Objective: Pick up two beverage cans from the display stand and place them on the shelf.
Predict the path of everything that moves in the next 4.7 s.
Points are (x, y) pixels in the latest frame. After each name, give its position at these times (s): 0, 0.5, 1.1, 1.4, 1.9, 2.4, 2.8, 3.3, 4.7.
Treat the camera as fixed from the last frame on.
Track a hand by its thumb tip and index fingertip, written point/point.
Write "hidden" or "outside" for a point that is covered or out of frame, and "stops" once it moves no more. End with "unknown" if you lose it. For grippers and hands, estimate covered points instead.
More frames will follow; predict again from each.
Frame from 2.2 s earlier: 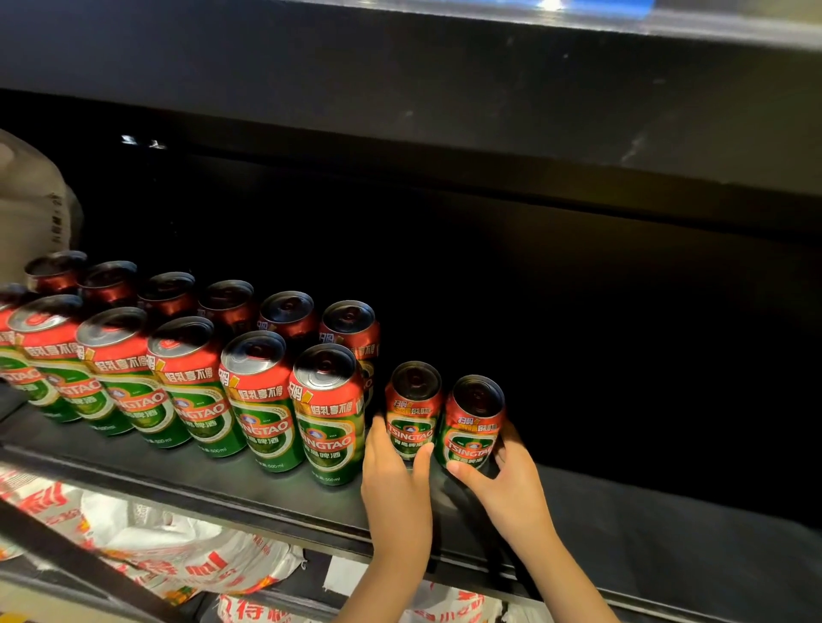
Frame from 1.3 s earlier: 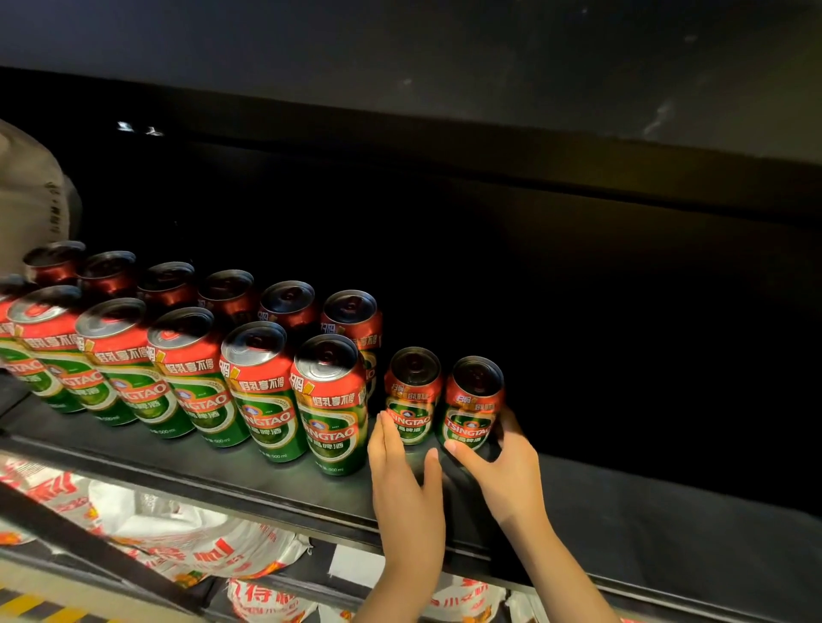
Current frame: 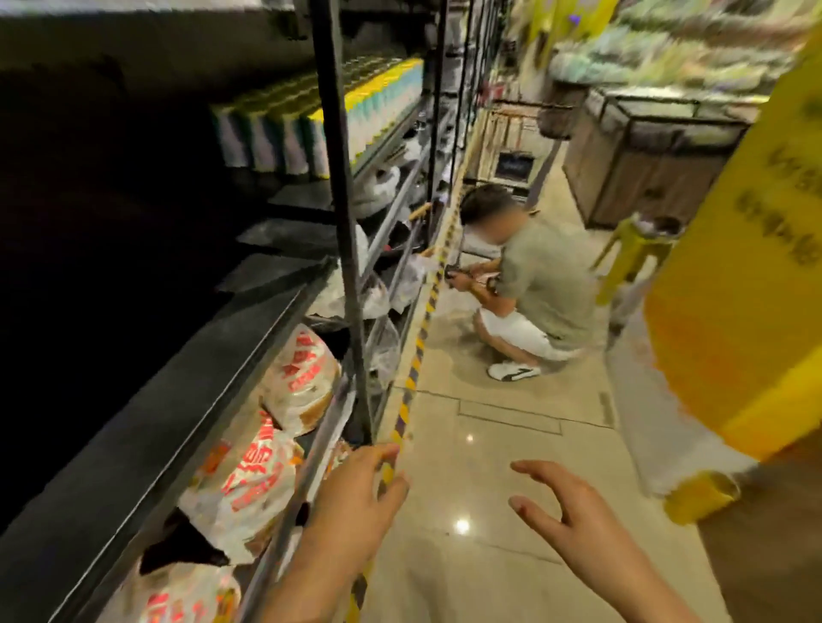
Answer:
left hand: (408, 464)/(403, 433) outside outside outside outside outside outside outside outside
right hand: (506, 496)/(502, 463) outside outside outside outside outside outside outside outside/(422, 589)

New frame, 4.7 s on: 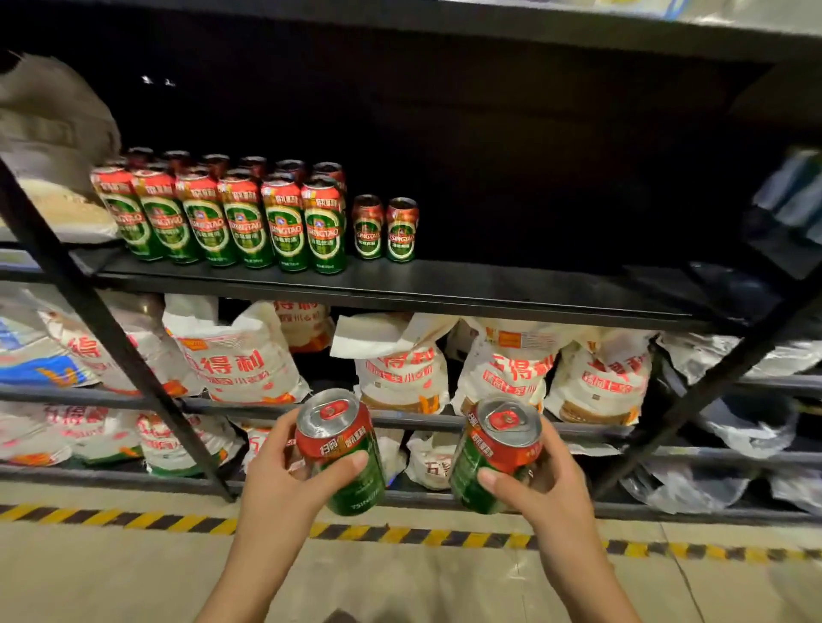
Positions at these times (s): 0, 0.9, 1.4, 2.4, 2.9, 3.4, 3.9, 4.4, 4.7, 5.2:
short red and green Tsingtao can: (340, 451) (356, 262) (370, 253) (370, 270) stops
short red and green Tsingtao can: (496, 452) (402, 239) (404, 225) (408, 235) (403, 229) (402, 228) (399, 226) (396, 221) (395, 218) (391, 213)
left hand: (363, 460)/(332, 410) (367, 257)/(352, 223) (385, 247)/(369, 216) (385, 268)/(354, 244) (381, 261)/(354, 239) (378, 267)/(357, 239) (381, 263)/(354, 239) (378, 264)/(353, 242) (374, 270)/(351, 245) (372, 265)/(346, 247)
right hand: (482, 491)/(504, 407) (391, 267)/(411, 237) (397, 253)/(408, 225) (395, 275)/(417, 244) (393, 273)/(415, 239) stops

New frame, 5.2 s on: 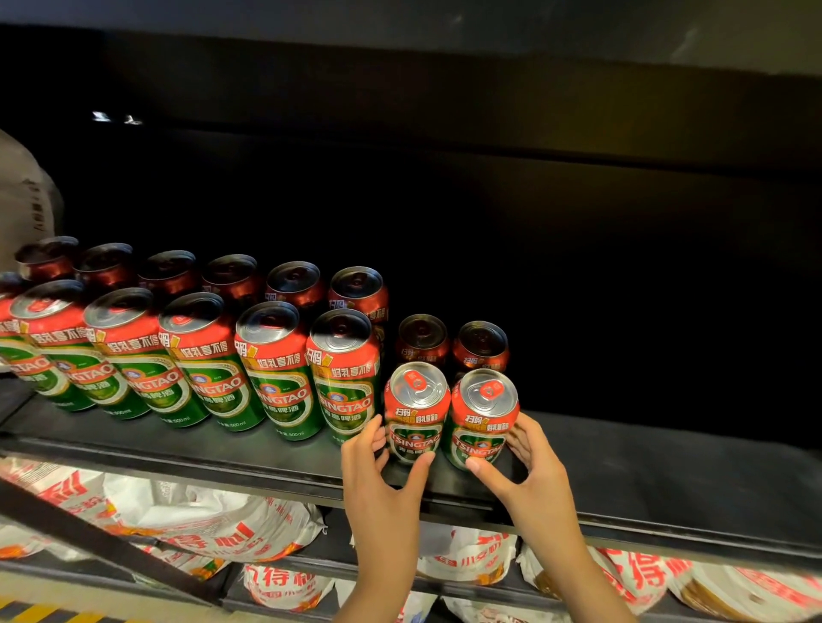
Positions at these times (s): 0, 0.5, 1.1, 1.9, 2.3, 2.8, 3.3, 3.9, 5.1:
left hand: (427, 452)/(384, 414) (430, 444)/(391, 410) (412, 462)/(385, 413) outside unknown
right hand: (464, 465)/(496, 412) (464, 463)/(492, 406) (465, 457)/(491, 402) outside unknown

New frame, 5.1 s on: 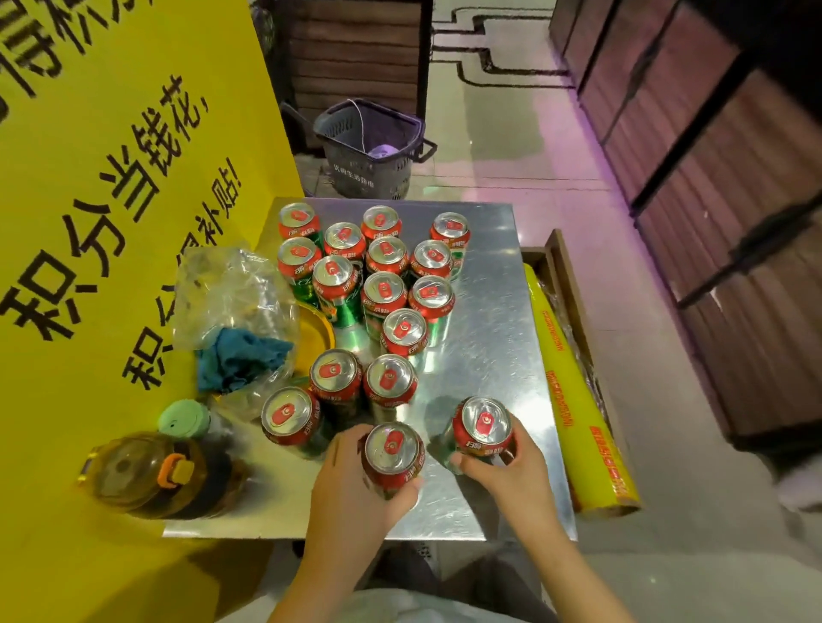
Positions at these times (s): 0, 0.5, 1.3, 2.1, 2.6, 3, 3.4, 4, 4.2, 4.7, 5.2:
short red and green Tsingtao can: (392, 460) (681, 543) hidden hidden hidden hidden hidden hidden hidden hidden hidden
short red and green Tsingtao can: (479, 434) (819, 618) hidden hidden hidden hidden hidden hidden hidden hidden hidden
left hand: (422, 485)/(385, 433) (749, 618)/(708, 500) unknown
right hand: (449, 465)/(475, 415) outside unknown

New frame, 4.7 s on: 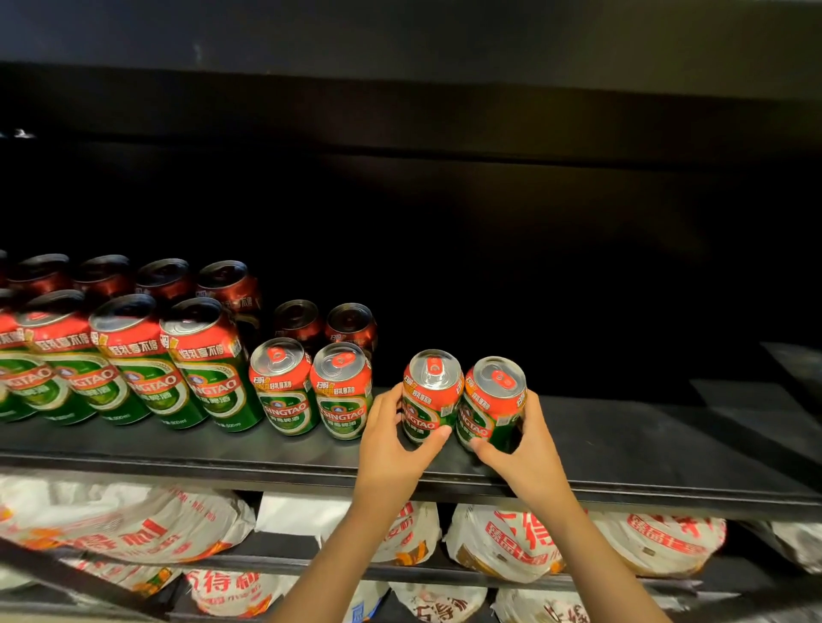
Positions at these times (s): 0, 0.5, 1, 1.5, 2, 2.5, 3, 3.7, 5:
short red and green Tsingtao can: (430, 396) (432, 395) (431, 396) (431, 392) (416, 379) (410, 362) (410, 350) (409, 351) hidden
short red and green Tsingtao can: (491, 403) (491, 404) (492, 404) (490, 399) (473, 385) (464, 368) (460, 357) (459, 353) hidden
left hand: (447, 427)/(416, 380) (446, 427)/(411, 381) (441, 426)/(414, 381) (446, 423)/(405, 388) (427, 409)/(383, 379) (422, 389)/(376, 368) (421, 378)/(387, 368) (423, 398)/(385, 367) outside
right hand: (465, 441)/(499, 383) (469, 442)/(503, 383) (469, 440)/(500, 383) (468, 433)/(498, 382) (454, 421)/(477, 381) (447, 402)/(469, 369) (442, 390)/(463, 355) (443, 382)/(462, 357) outside

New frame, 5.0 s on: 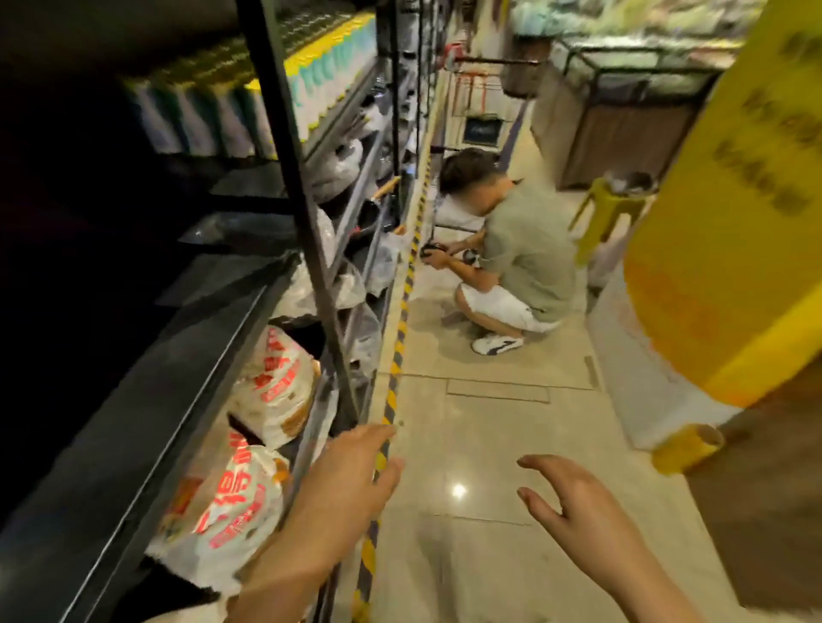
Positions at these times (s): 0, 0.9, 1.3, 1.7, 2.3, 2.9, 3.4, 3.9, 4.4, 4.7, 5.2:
left hand: (406, 445)/(402, 410) outside outside outside outside outside outside outside outside outside unknown
right hand: (517, 483)/(510, 452) outside outside outside outside outside outside outside outside outside outside

